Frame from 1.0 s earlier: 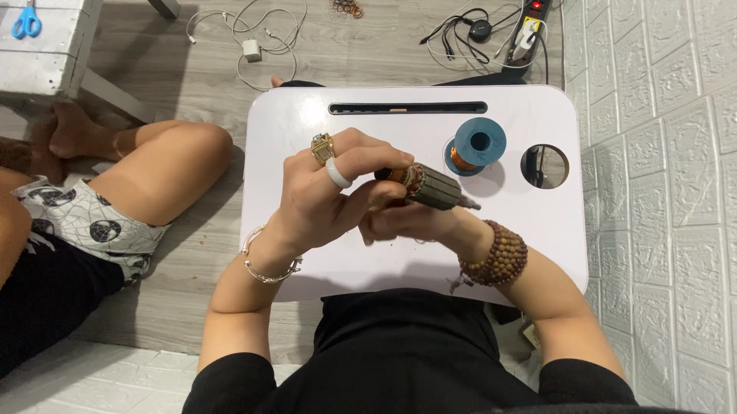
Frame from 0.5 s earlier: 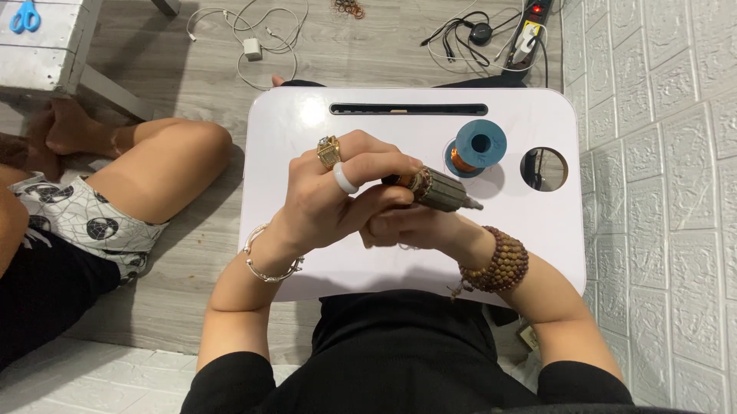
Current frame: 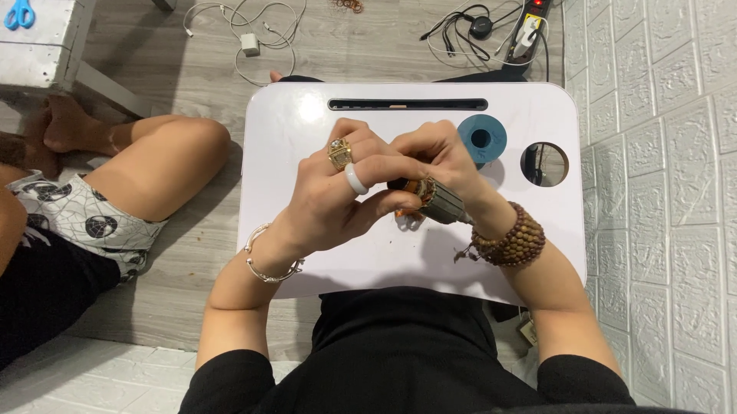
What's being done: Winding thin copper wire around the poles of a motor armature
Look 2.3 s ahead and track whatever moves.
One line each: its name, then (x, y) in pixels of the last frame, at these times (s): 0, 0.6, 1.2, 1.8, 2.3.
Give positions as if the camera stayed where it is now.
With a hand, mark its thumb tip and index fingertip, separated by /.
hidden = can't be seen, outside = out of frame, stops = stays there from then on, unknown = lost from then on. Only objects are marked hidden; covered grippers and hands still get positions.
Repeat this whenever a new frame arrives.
motor armature: (435, 199) (432, 180) (429, 153) (428, 161) (430, 163)
small bundle of thin copper wire: (407, 215) (440, 208) hidden hidden (404, 246)
left hand: (419, 201)/(424, 176) (421, 200)/(417, 178) (414, 185)/(406, 154) (415, 206)/(398, 173) (409, 195)/(394, 163)
right hand: (394, 169)/(388, 171) (429, 152)/(426, 152) (423, 180)/(407, 190) (417, 200)/(403, 207) (406, 199)/(400, 200)

